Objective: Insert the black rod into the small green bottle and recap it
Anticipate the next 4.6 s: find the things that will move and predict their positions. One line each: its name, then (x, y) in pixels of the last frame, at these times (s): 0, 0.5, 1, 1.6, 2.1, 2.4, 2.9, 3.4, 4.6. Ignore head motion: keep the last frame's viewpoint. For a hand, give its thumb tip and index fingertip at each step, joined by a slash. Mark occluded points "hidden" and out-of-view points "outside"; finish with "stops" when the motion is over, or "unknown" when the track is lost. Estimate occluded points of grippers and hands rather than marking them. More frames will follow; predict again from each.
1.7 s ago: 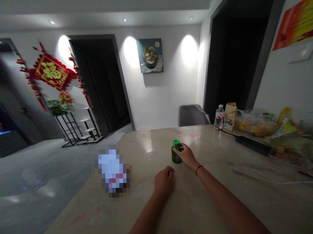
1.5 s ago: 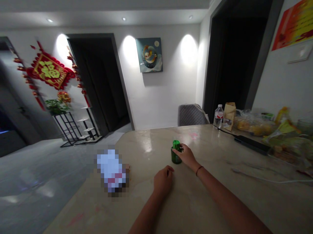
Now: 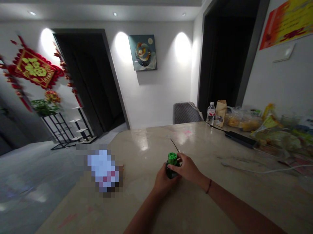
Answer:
small dark green glass bottle: (172, 171) (171, 171) (177, 168) (177, 168) (178, 164) (177, 163) (177, 163) (172, 159) (161, 165)
shiny green bottle cap: (173, 159) (173, 160) (178, 155) (177, 156) (177, 156) (177, 156) (177, 156) (173, 148) (170, 154)
left hand: (179, 176)/(173, 164) (181, 173)/(170, 161) (181, 174)/(166, 159) (182, 172)/(168, 158) (186, 164)/(171, 153) (186, 162)/(174, 154) (186, 162)/(171, 153) (180, 158)/(173, 154) (169, 170)/(167, 160)
right hand: (169, 166)/(173, 160) (168, 164)/(175, 161) (173, 158)/(178, 155) (181, 145)/(181, 150) (187, 140)/(186, 145) (188, 139)/(187, 145) (189, 137)/(187, 144) (189, 137)/(188, 143) (168, 145)/(174, 152)

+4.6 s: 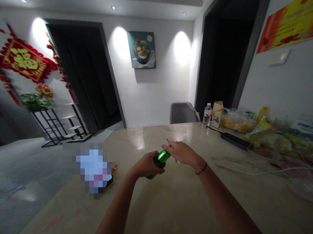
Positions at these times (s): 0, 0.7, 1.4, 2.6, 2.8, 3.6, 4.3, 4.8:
shiny green bottle cap: (164, 155) (166, 153) (165, 155) (166, 156) (166, 155) (167, 155) (169, 153) (183, 143)
right hand: (162, 145)/(169, 153) (160, 151)/(166, 151) (163, 151)/(163, 141) (164, 153)/(166, 150) (168, 157)/(164, 149) (165, 152)/(167, 148) (174, 156)/(169, 149) (185, 149)/(184, 142)

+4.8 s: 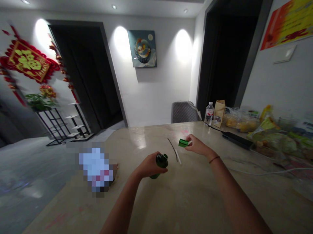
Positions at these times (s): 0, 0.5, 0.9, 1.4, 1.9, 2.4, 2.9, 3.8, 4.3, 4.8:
small dark green glass bottle: (158, 166) (159, 165) (158, 165) (159, 165) (160, 161) (156, 150) (157, 147) (162, 157) (163, 160) (163, 161)
shiny green bottle cap: (183, 143) (187, 151) (191, 151) (197, 153) stops
left hand: (166, 171)/(163, 162) (166, 171)/(163, 162) (166, 171)/(163, 162) (166, 171)/(164, 162) (169, 163)/(164, 155) (165, 149)/(158, 144) (159, 148)/(156, 137) (161, 159)/(161, 152) (162, 162)/(162, 154) (163, 164)/(163, 154)
right hand: (186, 148)/(185, 142) (191, 155)/(187, 150) (195, 156)/(191, 152) (200, 160)/(197, 155) (184, 157)/(183, 141) (158, 166)/(152, 151) (161, 160)/(156, 149) (164, 169)/(161, 160) (165, 173)/(162, 162) (164, 174)/(160, 161)

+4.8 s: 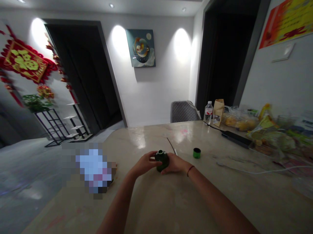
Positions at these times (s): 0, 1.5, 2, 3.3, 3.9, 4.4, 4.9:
thin black rod: (173, 148) (173, 148) (173, 148) (173, 148) (171, 149) (170, 141) (170, 133)
short white stick: (176, 152) hidden (167, 143) hidden hidden hidden hidden

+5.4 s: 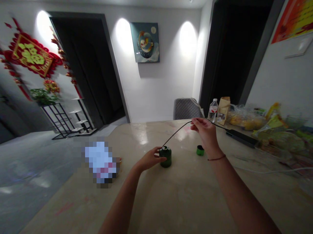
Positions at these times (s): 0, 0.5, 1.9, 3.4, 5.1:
small dark green glass bottle: (166, 157) (166, 157) (166, 158) (166, 150) (167, 139)
thin black rod: (177, 131) (182, 128) (172, 137) (172, 133) (171, 125)
left hand: (166, 160)/(164, 149) (167, 159)/(165, 149) (163, 163)/(164, 149) (156, 161)/(160, 152) (156, 163)/(161, 156)
right hand: (193, 119)/(193, 120) (202, 115)/(202, 116) (172, 143)/(173, 137) (164, 160)/(165, 148) (166, 147)/(168, 138)

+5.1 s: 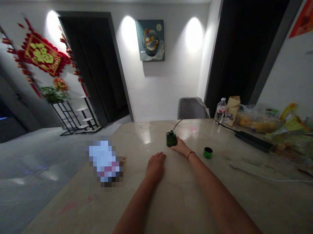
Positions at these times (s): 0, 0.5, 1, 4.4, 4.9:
thin black rod: (177, 124) (175, 125) hidden (167, 124) (170, 124)
left hand: (160, 163)/(166, 157) (160, 163)/(166, 156) (161, 163)/(166, 156) (171, 137)/(169, 134) (170, 136)/(169, 134)

